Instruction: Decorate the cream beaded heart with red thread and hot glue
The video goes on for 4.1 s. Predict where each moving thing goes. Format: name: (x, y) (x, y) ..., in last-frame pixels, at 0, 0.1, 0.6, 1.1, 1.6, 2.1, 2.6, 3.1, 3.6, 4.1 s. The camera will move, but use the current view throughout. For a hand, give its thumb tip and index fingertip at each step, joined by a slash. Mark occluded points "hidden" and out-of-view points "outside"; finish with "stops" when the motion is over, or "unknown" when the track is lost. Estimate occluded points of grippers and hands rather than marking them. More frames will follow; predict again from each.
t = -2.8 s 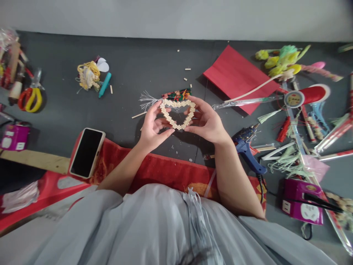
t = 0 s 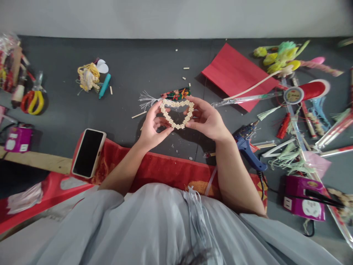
left hand: (174, 132)/(161, 102) (174, 133)/(161, 102) (174, 132)/(161, 102) (175, 132)/(161, 102) (175, 131)/(162, 101) (175, 133)/(161, 102) (177, 131)/(163, 102) (173, 129)/(161, 98) (168, 120)/(160, 100) (169, 120)/(168, 113)
right hand: (183, 126)/(183, 99) (183, 126)/(184, 99) (183, 126)/(183, 99) (183, 126)/(184, 99) (183, 126)/(185, 100) (184, 126)/(184, 100) (183, 127)/(184, 100) (185, 125)/(186, 97) (185, 119)/(185, 99) (185, 120)/(184, 99)

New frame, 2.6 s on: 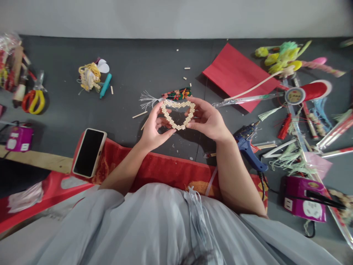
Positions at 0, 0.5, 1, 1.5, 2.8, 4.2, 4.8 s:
left hand: (177, 131)/(164, 102) (174, 129)/(162, 98) (169, 120)/(160, 100) (170, 120)/(168, 114) (172, 122)/(170, 115) (179, 130)/(177, 121) (179, 129)/(178, 121)
right hand: (184, 127)/(185, 100) (185, 125)/(187, 97) (186, 119)/(186, 99) (186, 120)/(185, 100) (190, 117)/(187, 110) (189, 116)/(186, 108) (189, 115)/(185, 108)

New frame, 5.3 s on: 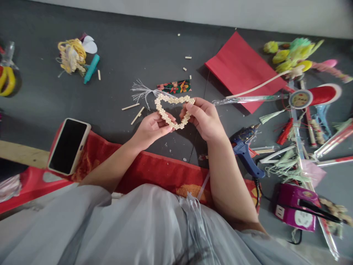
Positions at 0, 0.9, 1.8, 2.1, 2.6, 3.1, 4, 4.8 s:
cream beaded heart: (175, 110) (178, 113) (178, 113) (178, 113) (181, 117) (182, 118) (182, 118) (174, 107)
left hand: (175, 128)/(173, 122) (177, 130)/(174, 123) (177, 130)/(174, 123) (177, 131)/(174, 123) (177, 133)/(175, 127) (178, 135)/(176, 128) (178, 135)/(177, 128) (174, 127)/(171, 119)
right hand: (184, 103)/(183, 110) (193, 96)/(184, 99) (198, 93)/(184, 98) (197, 94)/(183, 98) (204, 88)/(180, 104) (197, 93)/(181, 107) (198, 92)/(180, 106) (201, 87)/(178, 102)

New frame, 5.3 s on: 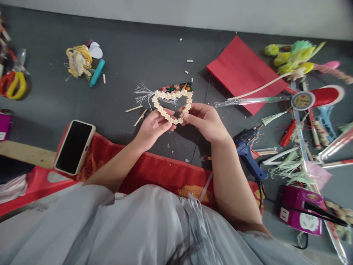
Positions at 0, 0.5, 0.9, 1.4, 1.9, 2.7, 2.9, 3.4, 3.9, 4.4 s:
cream beaded heart: (173, 105) (176, 101) (177, 100) (169, 112) (171, 108) (173, 105) stops
left hand: (175, 124)/(172, 115) (178, 125)/(173, 128) (166, 114)/(157, 112) (176, 130)/(173, 131) (174, 126)/(169, 127) (171, 115)/(163, 121) (172, 116)/(164, 120) (178, 126)/(173, 121) (176, 123)/(172, 126) (174, 131)/(163, 124)
right hand: (181, 116)/(180, 114) (183, 114)/(181, 110) (184, 113)/(181, 108) (184, 121)/(172, 120) (184, 117)/(176, 117) (183, 113)/(178, 111) stops

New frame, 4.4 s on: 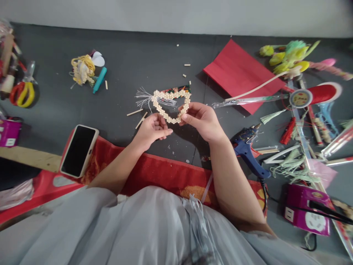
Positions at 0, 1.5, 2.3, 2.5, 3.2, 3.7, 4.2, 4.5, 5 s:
cream beaded heart: (172, 105) (182, 94) (172, 104) (170, 106) (172, 111) (172, 112) (172, 115) stops
left hand: (174, 132)/(163, 126) (180, 147)/(175, 150) (167, 115)/(159, 105) (162, 113)/(153, 96) (152, 114)/(152, 97) (154, 117)/(154, 97) (175, 141)/(154, 100) (174, 146)/(152, 100) (176, 145)/(154, 99)
right hand: (179, 116)/(179, 112) (186, 105)/(186, 102) (180, 112)/(180, 110) (179, 114)/(178, 112) (178, 126)/(177, 94) (180, 127)/(180, 99) (183, 133)/(179, 102) (186, 128)/(179, 99) (186, 127)/(180, 102)

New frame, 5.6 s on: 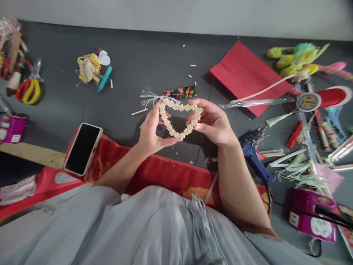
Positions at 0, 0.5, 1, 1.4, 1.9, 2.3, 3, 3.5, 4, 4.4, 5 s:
cream beaded heart: (180, 118) (180, 118) (180, 118) (180, 118) (180, 118) (180, 117) (181, 116) (180, 114) (180, 113) (181, 114) (179, 107)
left hand: (180, 147)/(160, 101) (180, 146)/(160, 102) (180, 146)/(161, 102) (180, 147)/(161, 102) (181, 144)/(161, 100) (182, 142)/(163, 100) (179, 147)/(160, 99) (176, 144)/(156, 97) (177, 144)/(159, 98) (178, 143)/(159, 98) (175, 131)/(158, 95)
right hand: (192, 128)/(187, 104) (192, 128)/(187, 105) (192, 128)/(187, 105) (192, 128)/(188, 105) (192, 128)/(187, 103) (192, 128)/(187, 102) (194, 124)/(189, 97) (194, 120)/(187, 96) (194, 121)/(188, 92) (193, 122)/(188, 93) (190, 120)/(191, 89)

